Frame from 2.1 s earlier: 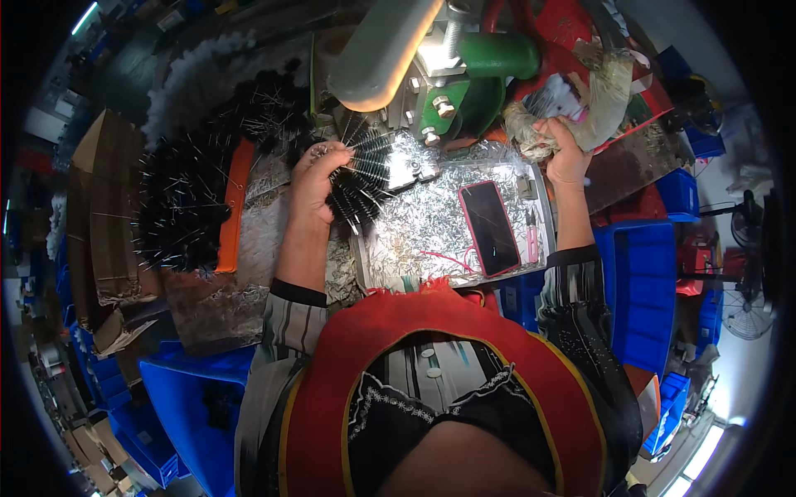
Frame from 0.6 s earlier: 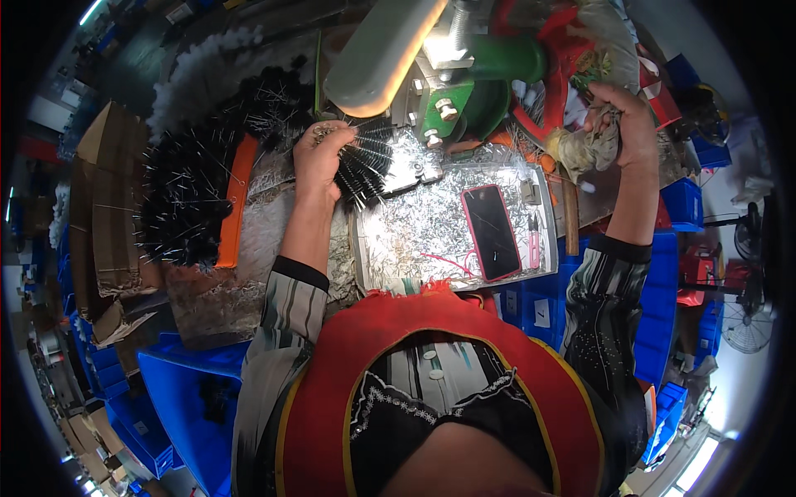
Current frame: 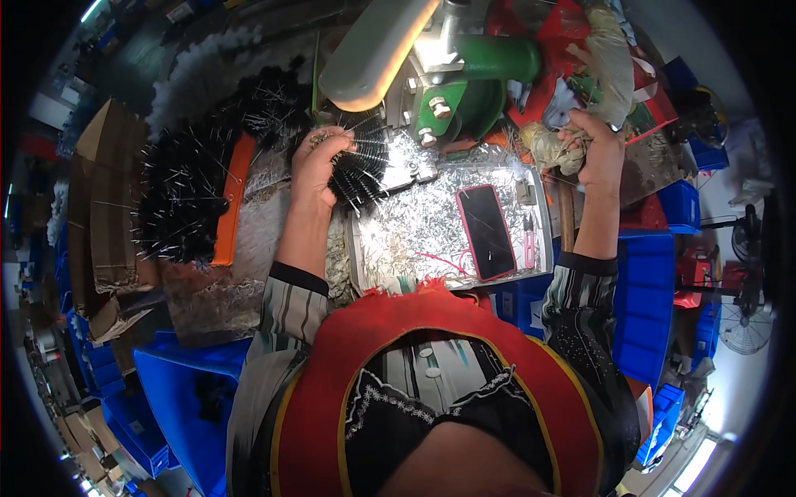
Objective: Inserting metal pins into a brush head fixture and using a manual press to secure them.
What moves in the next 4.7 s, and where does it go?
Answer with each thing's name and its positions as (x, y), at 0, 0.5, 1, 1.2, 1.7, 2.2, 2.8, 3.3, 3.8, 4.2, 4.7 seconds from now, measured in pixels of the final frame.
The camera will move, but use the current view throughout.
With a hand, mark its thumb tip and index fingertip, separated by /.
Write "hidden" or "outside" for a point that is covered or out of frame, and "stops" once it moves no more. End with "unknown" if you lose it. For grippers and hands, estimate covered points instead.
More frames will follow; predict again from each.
large bunch of black wire brushes: (353, 158) (355, 158) (358, 155) (360, 155) (357, 157) (356, 151) (367, 150) (368, 150) (360, 146) (364, 163) (349, 168)
left hand: (349, 138)/(343, 128) (350, 134)/(344, 126) (355, 135)/(350, 124) (358, 132)/(352, 123) (355, 136)/(349, 126) (350, 123)/(341, 115) (362, 121)/(353, 114) (361, 121)/(350, 114) (352, 117)/(341, 112) (373, 147)/(361, 128) (344, 156)/(335, 136)
right hand: (578, 110)/(574, 112) (589, 89)/(590, 101) (594, 84)/(594, 95) (574, 124)/(576, 125) (584, 104)/(583, 106) (585, 91)/(582, 101) (569, 124)/(568, 118) (554, 128)/(561, 122) (596, 78)/(595, 91) (570, 120)/(564, 119) (576, 113)/(570, 113)

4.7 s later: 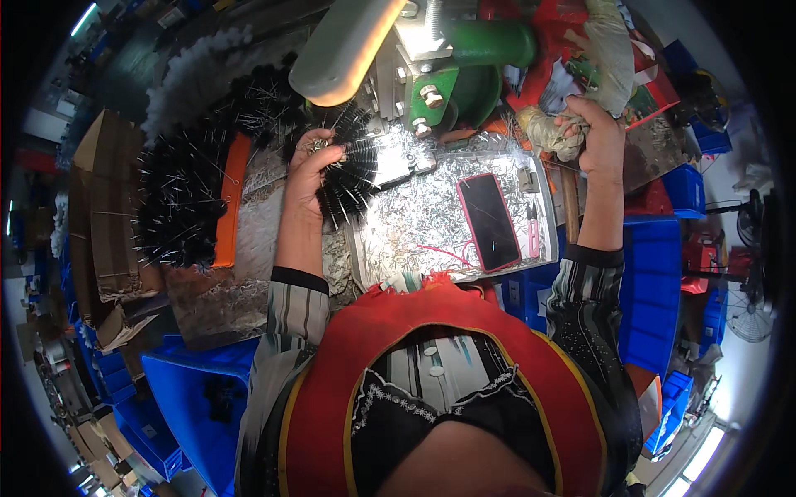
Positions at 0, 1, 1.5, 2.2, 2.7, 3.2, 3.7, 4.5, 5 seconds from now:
large bunch of black wire brushes: (345, 163) (353, 144) (353, 154) (354, 151) (354, 148) (352, 148) (357, 143) (359, 144) (353, 140)
left hand: (338, 151)/(329, 132) (350, 120)/(335, 107) (355, 139)/(340, 127) (351, 130)/(336, 118) (349, 127)/(334, 117) (343, 125)/(327, 117) (358, 120)/(336, 115) (360, 121)/(334, 120) (344, 124)/(320, 128)
right hand: (574, 96)/(568, 97) (559, 112)/(563, 111) (576, 96)/(570, 94) (579, 93)/(577, 99) (588, 74)/(587, 80) (580, 80)/(577, 87) (544, 120)/(548, 113) (599, 61)/(599, 75) (582, 87)/(577, 92)

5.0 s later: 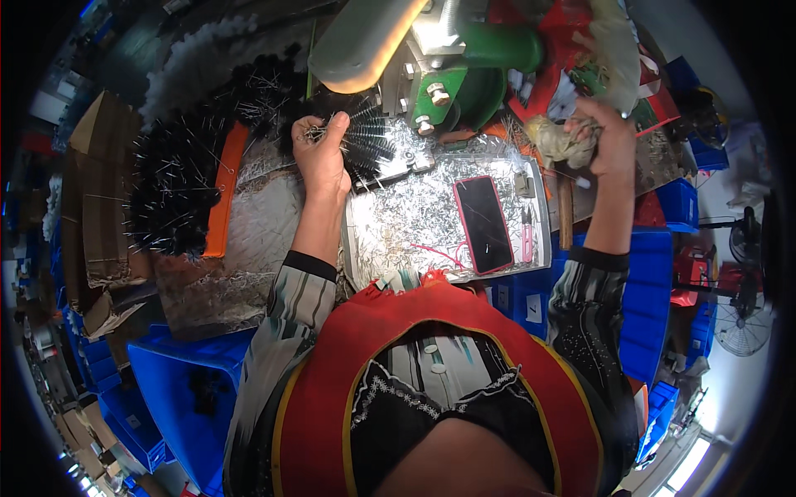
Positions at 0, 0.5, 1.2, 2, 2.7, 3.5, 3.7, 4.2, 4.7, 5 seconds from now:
large bunch of black wire brushes: (353, 134) (358, 138) (360, 134) (354, 129) (345, 129) (339, 130) (328, 140) (271, 172) (234, 180) (192, 212)
bundle of black wire brushes: hidden hidden hidden hidden hidden hidden hidden (309, 221) (329, 254) (326, 258)
left hand: (345, 117)/(321, 120) (357, 115)/(331, 118) (357, 109)/(332, 119) (354, 101)/(328, 115) (349, 125)/(321, 130) (337, 128)/(311, 136) (331, 142)/(304, 148) (297, 189)/(270, 200) (251, 189)/(231, 204) (213, 223)/(195, 238)
right hand: (586, 96)/(581, 101) (559, 120)/(553, 119) (563, 121)/(559, 122) (594, 78)/(596, 94) (576, 105)/(568, 106) (571, 111)/(569, 109) (578, 154)/(595, 153) (312, 223)/(321, 215) (322, 249)/(329, 242) (313, 248)/(324, 241)

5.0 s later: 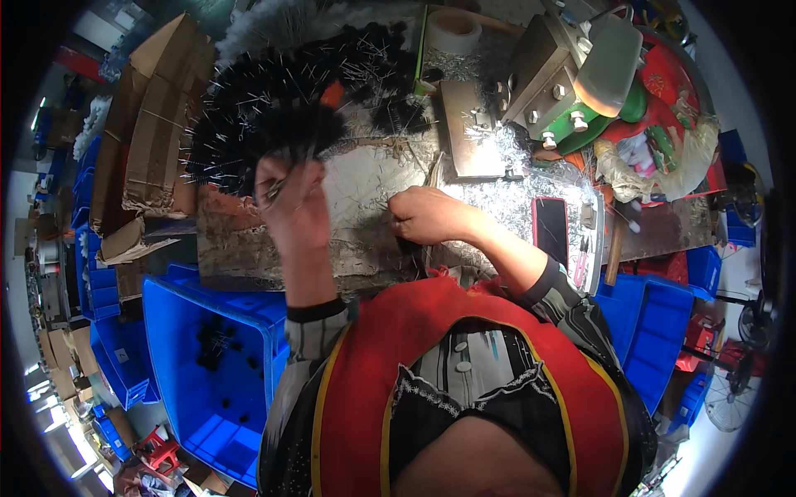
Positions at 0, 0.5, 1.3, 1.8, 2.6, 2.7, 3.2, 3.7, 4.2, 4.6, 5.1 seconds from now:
large bunch of black wire brushes: (294, 149) (213, 336) stops
bundle of black wire brushes: (405, 236) (381, 201) (443, 157) (384, 128) (424, 184) (431, 184) (462, 173) (477, 193) (470, 197) (459, 198) (392, 168)
single black wire brush: hidden hidden hidden hidden hidden hidden (409, 131) (375, 177) (377, 187) (317, 218) hidden
left hand: (310, 167)/(283, 178) (215, 356)/(199, 350) (400, 147)/(389, 147) (290, 220)/(284, 216) (383, 110)/(381, 109) (395, 101)/(389, 101) (399, 117)/(384, 118) (383, 141)/(373, 139) (381, 150)/(365, 136) (317, 192)/(304, 173) (195, 270)/(189, 263)
right hand: (397, 223)/(406, 219) (379, 193)/(391, 193) (449, 143)/(435, 147) (418, 143)/(415, 138) (421, 174)/(427, 176) (431, 173)/(435, 178) (464, 145)/(463, 159) (482, 170)/(477, 172) (474, 165)/(469, 175) (465, 164)/(458, 180) (392, 141)/(388, 151)

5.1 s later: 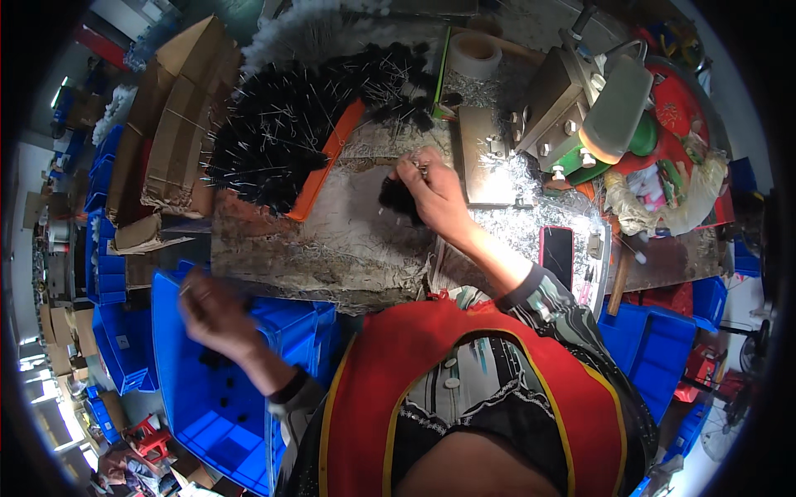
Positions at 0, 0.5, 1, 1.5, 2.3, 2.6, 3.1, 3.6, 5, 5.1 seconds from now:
bundle of black wire brushes: (400, 193) (387, 195) (390, 199) (386, 205) (374, 208) (374, 208) (404, 209) (411, 204) (386, 214) (384, 194)
small bunch of black wire brushes: hidden (408, 110) (408, 110) (400, 113) (398, 106) (411, 107) (423, 186) hidden hidden hidden
left hand: (204, 278)/(199, 271) (405, 202)/(373, 167) (400, 192)/(391, 184) (375, 168)/(379, 174) (374, 190)/(372, 190) (374, 192)/(370, 190) (410, 207)/(408, 175) (424, 210)/(421, 180) (389, 186)/(381, 173) (387, 180)/(386, 176)
right hand: (401, 166)/(398, 176) (395, 171)/(374, 178) (433, 93)/(442, 96) (440, 116)/(438, 109) (376, 113)/(406, 115) (400, 133)/(411, 128) (422, 195)/(426, 200) (417, 192)/(435, 195) (340, 171)/(361, 172) (343, 130)/(363, 134)

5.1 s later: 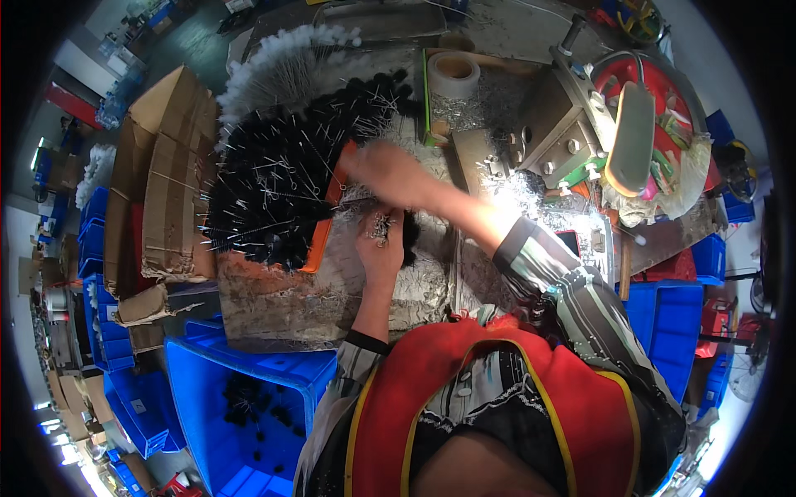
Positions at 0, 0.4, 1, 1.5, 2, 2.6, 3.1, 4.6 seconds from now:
bundle of black wire brushes: (393, 231) (392, 238) (394, 233) (392, 236) (390, 234) (385, 246) (436, 262) (402, 227)
small bunch of black wire brushes: (392, 93) (374, 93) (393, 87) (388, 81) (400, 82) (432, 206) (441, 238) hidden
left hand: (394, 217)/(392, 214) (400, 218)/(399, 220) (394, 217)/(395, 217) (394, 217)/(393, 216) (389, 218)/(388, 218) (391, 229)/(395, 215) (435, 274)/(451, 231) (412, 216)/(405, 200)
right hand: (346, 175)/(363, 175) (372, 97)/(386, 95) (390, 96)/(399, 99) (390, 96)/(396, 95) (397, 102)/(404, 117) (449, 227)/(472, 225) (453, 265)/(456, 254) (412, 235)/(409, 200)

